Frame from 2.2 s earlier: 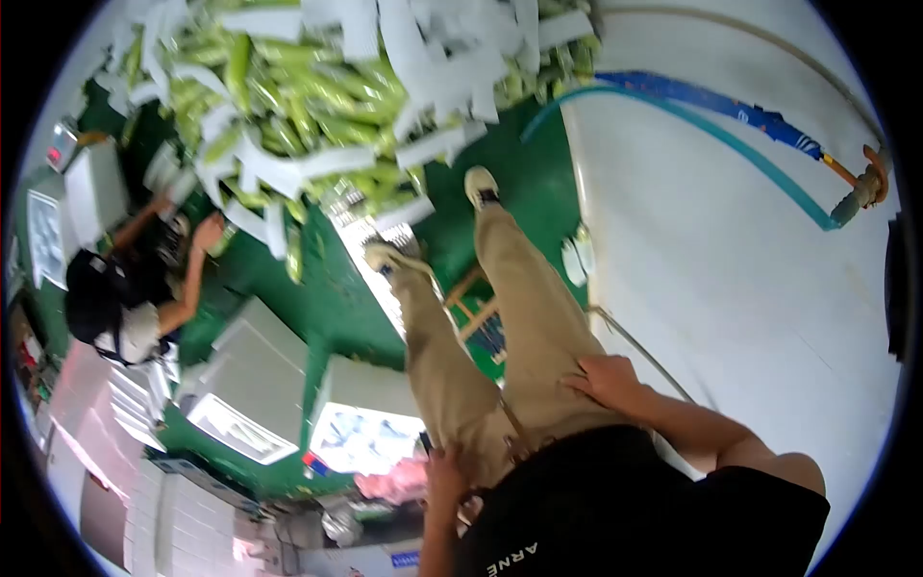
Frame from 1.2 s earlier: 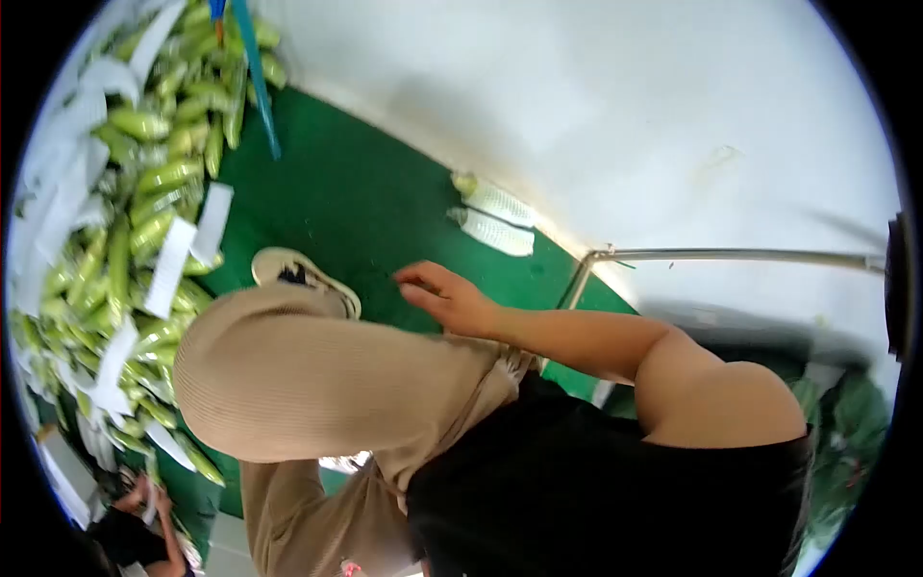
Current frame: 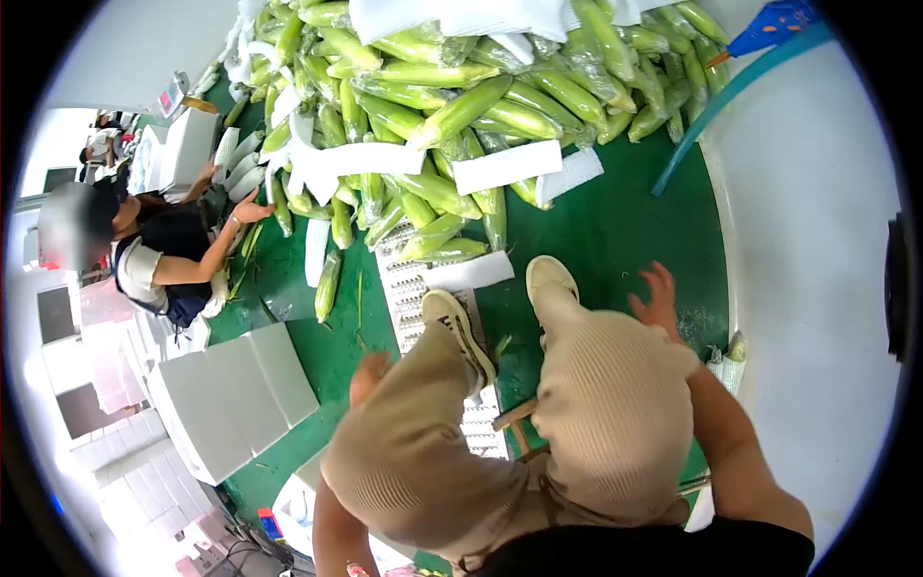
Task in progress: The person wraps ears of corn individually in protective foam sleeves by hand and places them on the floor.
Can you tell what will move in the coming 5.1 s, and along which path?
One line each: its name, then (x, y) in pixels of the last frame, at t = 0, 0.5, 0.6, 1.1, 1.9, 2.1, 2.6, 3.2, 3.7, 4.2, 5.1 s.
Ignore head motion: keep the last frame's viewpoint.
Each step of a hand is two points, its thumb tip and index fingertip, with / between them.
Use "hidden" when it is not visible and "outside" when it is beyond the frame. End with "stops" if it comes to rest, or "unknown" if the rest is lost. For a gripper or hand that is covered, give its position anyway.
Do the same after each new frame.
ear of corn in plastic film: (430, 237) (443, 237) (428, 259) (403, 241) (428, 233) (441, 231) (436, 233) (431, 234) (526, 216) (643, 263) (643, 263)
white foam net sleeve: (508, 166) (479, 184) (493, 225) (478, 263) (410, 264) (401, 260) (438, 201) (436, 233) (530, 220) (643, 263) (643, 263)
ear of corn in plastic film: (450, 251) (450, 251) (450, 251) (450, 251) (450, 251) (450, 251) (450, 251) (450, 251) (450, 251) (431, 258) hidden
white foam net sleeve: (573, 173) (573, 173) (573, 173) (573, 173) (573, 173) (573, 173) (573, 173) (573, 173) (573, 173) (571, 172) (464, 283)
left hand: (391, 366)/(385, 350) (440, 263)/(425, 242) (423, 281)/(430, 266) (419, 237)/(401, 227) (443, 235)/(433, 230) (439, 235)/(434, 224) (427, 243)/(434, 228) (428, 245)/(420, 246) (451, 275)/(447, 258) (401, 263)/(397, 256) (456, 243)/(451, 237)
right hand: (635, 299)/(644, 276) (476, 196)/(461, 165) (468, 206)/(467, 176) (461, 247)/(454, 221) (451, 243)/(465, 237) (453, 241)/(467, 233) (443, 209)/(439, 204) (452, 233)/(450, 229) (546, 263)/(564, 229) (562, 202)/(540, 172) (460, 250)/(458, 225)

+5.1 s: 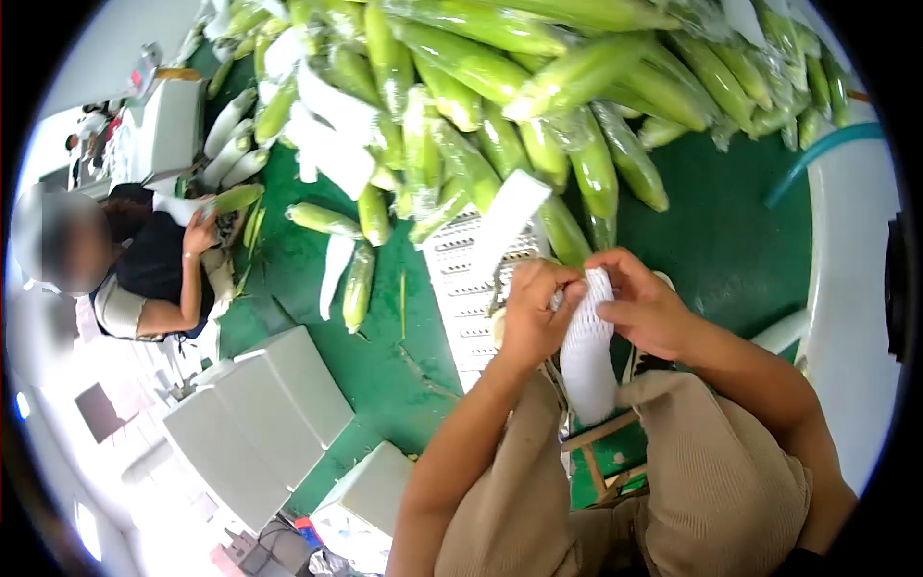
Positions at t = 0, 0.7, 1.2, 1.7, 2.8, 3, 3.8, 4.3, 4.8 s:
ear of corn in plastic film: hidden hidden hidden (526, 287) (807, 247) stops
white foam net sleeve: (587, 346) (540, 315) (587, 238) (527, 288) (807, 247) stops
ear of corn in plastic film: (562, 231) (562, 231) (562, 231) (562, 231) (566, 231) (583, 282) (576, 269) (573, 264) (604, 244)
white foam net sleeve: (508, 216) (508, 216) (508, 216) (508, 216) (635, 339) (621, 336) (670, 222) (570, 275) (606, 250)
left hand: (582, 288)/(575, 279) (561, 297)/(568, 266) (526, 298)/(539, 273) (549, 307)/(549, 287) (572, 219)/(547, 208) (584, 282)/(568, 257) (583, 300)/(594, 269) (525, 298)/(531, 299) (573, 323)/(570, 288)
right hand: (600, 312)/(589, 262) (606, 275)/(616, 259) (567, 255)/(548, 231) (565, 303)/(536, 251) (608, 276)/(612, 260) (607, 274)/(617, 274) (627, 227)/(609, 216) (576, 276)/(571, 267) (624, 302)/(637, 259)

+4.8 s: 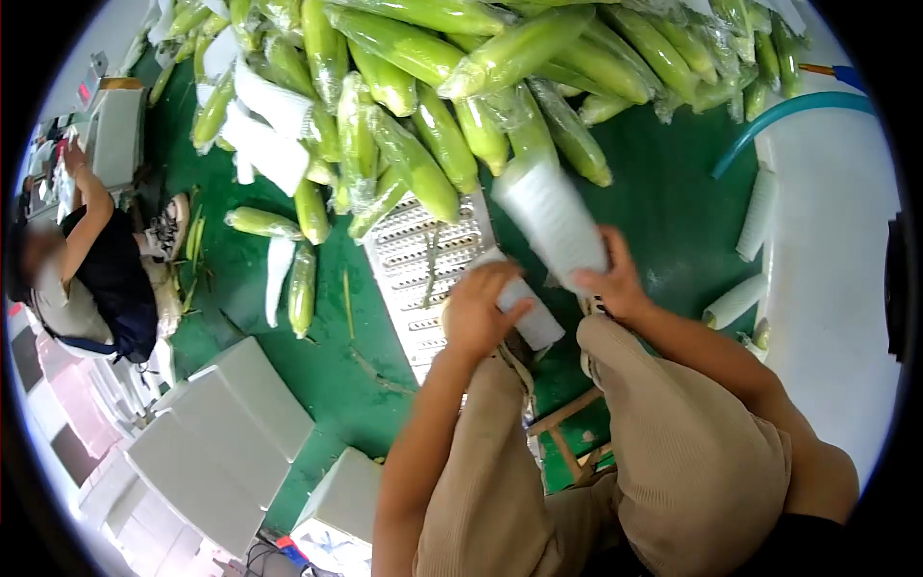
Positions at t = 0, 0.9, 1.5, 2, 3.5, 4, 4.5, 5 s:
ear of corn in plastic film: (548, 219) (729, 245) stops
white foam net sleeve: (551, 224) (729, 245) stops
ear of corn in plastic film: (415, 166) (408, 155) (454, 207) (482, 240) (669, 240) stops
white foam net sleeve: (519, 303) (505, 293) (553, 185) (479, 236) (669, 240) stops
ear of corn in plastic film: (446, 141) (446, 141) (446, 141) (446, 141) (444, 247) (441, 282) (454, 271) (437, 277)
white foam net sleeve: hidden hidden hidden hidden hidden hidden (529, 190) (451, 221)
left hand: (524, 303)/(516, 267) (427, 171)/(397, 171) (489, 257)/(485, 221) (426, 230)/(423, 226) (463, 246)/(452, 225) (466, 269)/(458, 264) (470, 263)/(463, 254) (480, 264)/(467, 251)
right hand: (574, 275)/(584, 232) (520, 258)/(539, 241) (510, 195)/(489, 182) (470, 227)/(459, 203) unknown

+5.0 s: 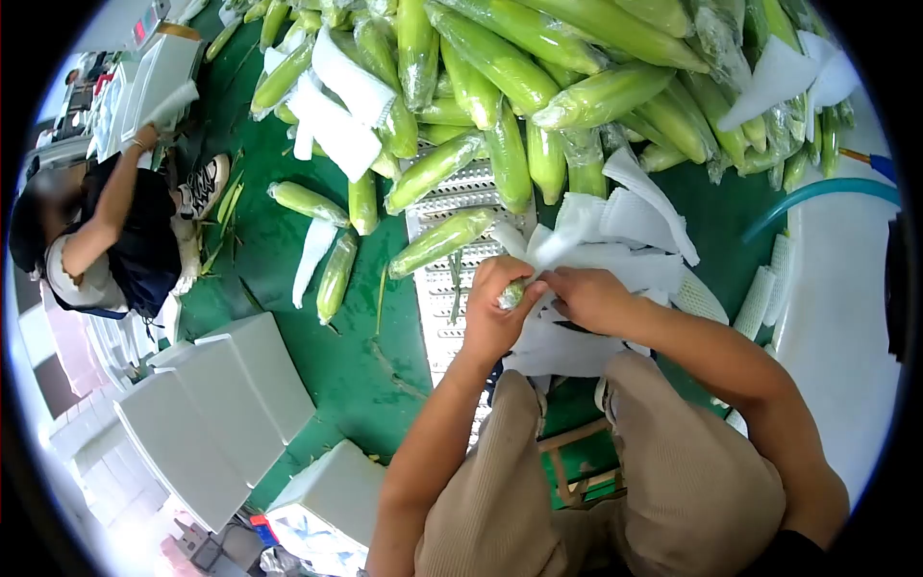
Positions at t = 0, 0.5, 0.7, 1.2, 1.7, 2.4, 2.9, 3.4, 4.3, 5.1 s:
ear of corn in plastic film: (512, 294) (490, 303) (473, 316) (468, 309) (464, 303) (222, 182) stops
white foam net sleeve: (555, 248) (559, 352) (534, 355) (481, 363) (468, 303) (222, 182) stops
ear of corn in plastic film: (441, 241) (441, 241) (441, 241) (441, 241) (441, 241) (424, 248) (425, 266) (451, 299) hidden (458, 264)
white foam net sleeve: hidden hidden hidden hidden hidden hidden hidden (493, 311) (462, 366) (456, 272)
left hand: (537, 287)/(528, 272) (518, 300)/(501, 262) (499, 316)/(480, 279) (467, 309)/(462, 287) (431, 306)/(442, 288) (347, 291)/(317, 276) (405, 282)/(390, 270) (456, 288)/(442, 256) (459, 306)/(449, 287) (453, 309)/(427, 275)
right hand: (558, 310)/(545, 284) (523, 302)/(534, 281) (496, 290)/(484, 276) (495, 319)/(502, 299) (473, 261)/(467, 257) (433, 257)/(414, 247) (458, 298)/(452, 267) (470, 276)/(465, 240) (470, 315)/(453, 285) (457, 284)/(453, 279)

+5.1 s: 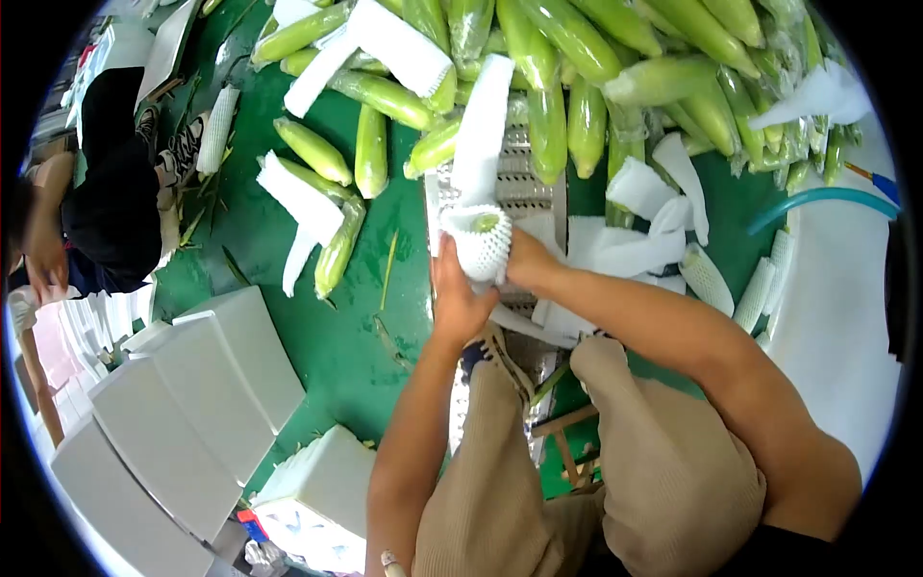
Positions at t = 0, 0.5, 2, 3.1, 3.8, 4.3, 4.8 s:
ear of corn in plastic film: (482, 234) (234, 122) stops
white foam net sleeve: (479, 242) (234, 119) stops
ear of corn in plastic film: (339, 248) (351, 229) (466, 287) (404, 225) (264, 26) stops
white foam net sleeve: (483, 127) (489, 112) (490, 356) (402, 222) (264, 26) stops
ear of corn in plastic film: (436, 147) (436, 147) (436, 147) (436, 147) (426, 161) (526, 220) (449, 243)
white foam net sleeve: hidden hidden (535, 237) (535, 237) (543, 254) (539, 300) (475, 302)
left hand: (481, 281)/(456, 242) (363, 253)/(320, 224) (496, 274)/(482, 265) (420, 252)/(397, 218) (503, 169)/(509, 155) (518, 234)/(508, 224) (480, 273)/(477, 245)
right hand: (484, 254)/(478, 248) (486, 166)/(480, 122) (499, 306)/(498, 274) (452, 263)/(449, 243) (546, 230)/(550, 205) (542, 248)/(513, 207) (488, 224)/(480, 214)

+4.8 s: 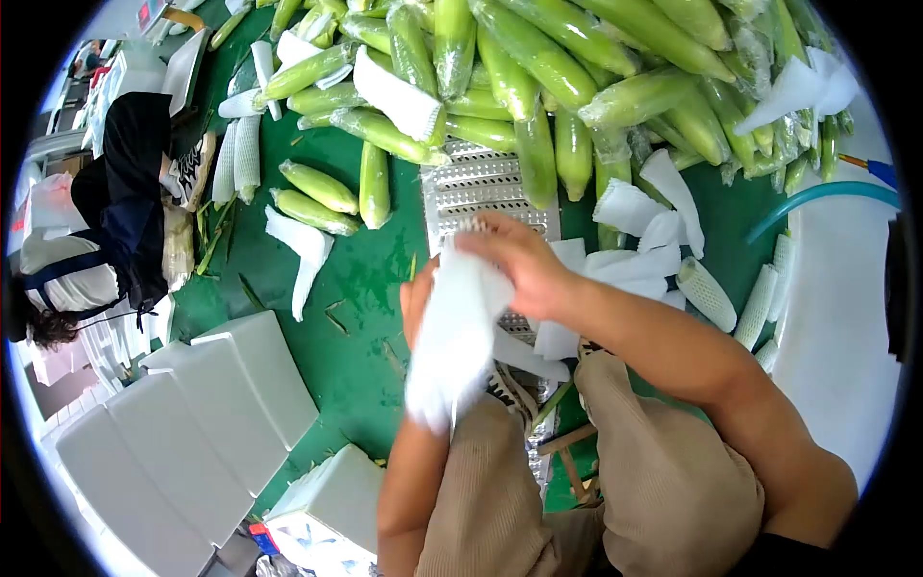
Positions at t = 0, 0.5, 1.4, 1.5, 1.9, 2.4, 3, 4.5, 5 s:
ear of corn in plastic film: (440, 284) (410, 295) (436, 286) (442, 284) (434, 289) (425, 296) (439, 288) (259, 108) (259, 108)
white foam net sleeve: (459, 325) (461, 280) (483, 246) (494, 236) (438, 354) (493, 351) (428, 303) (259, 108) (259, 108)
ear of corn in plastic film: (314, 212) (314, 212) (314, 212) (314, 212) (314, 212) (314, 212) (314, 212) (290, 224) (458, 271)
white foam net sleeve: hidden hidden (480, 352) (480, 352) (480, 352) (480, 352) (480, 352) (510, 345) (517, 288)
left hand: (470, 298)/(466, 272) (380, 308)/(395, 286) (469, 306)/(415, 264) (467, 305)/(436, 272) (469, 295)/(427, 257) (410, 279)/(420, 274) (397, 292)/(408, 269) (328, 227)/(326, 225) (481, 267)/(463, 260)
right hand: (469, 254)/(463, 244) (440, 263)/(441, 255) (456, 247)/(438, 248) (459, 242)/(440, 245) (443, 245)/(437, 257) (433, 250)/(433, 263) (443, 232)/(437, 241) (493, 319)/(490, 301) (490, 271)/(516, 258)

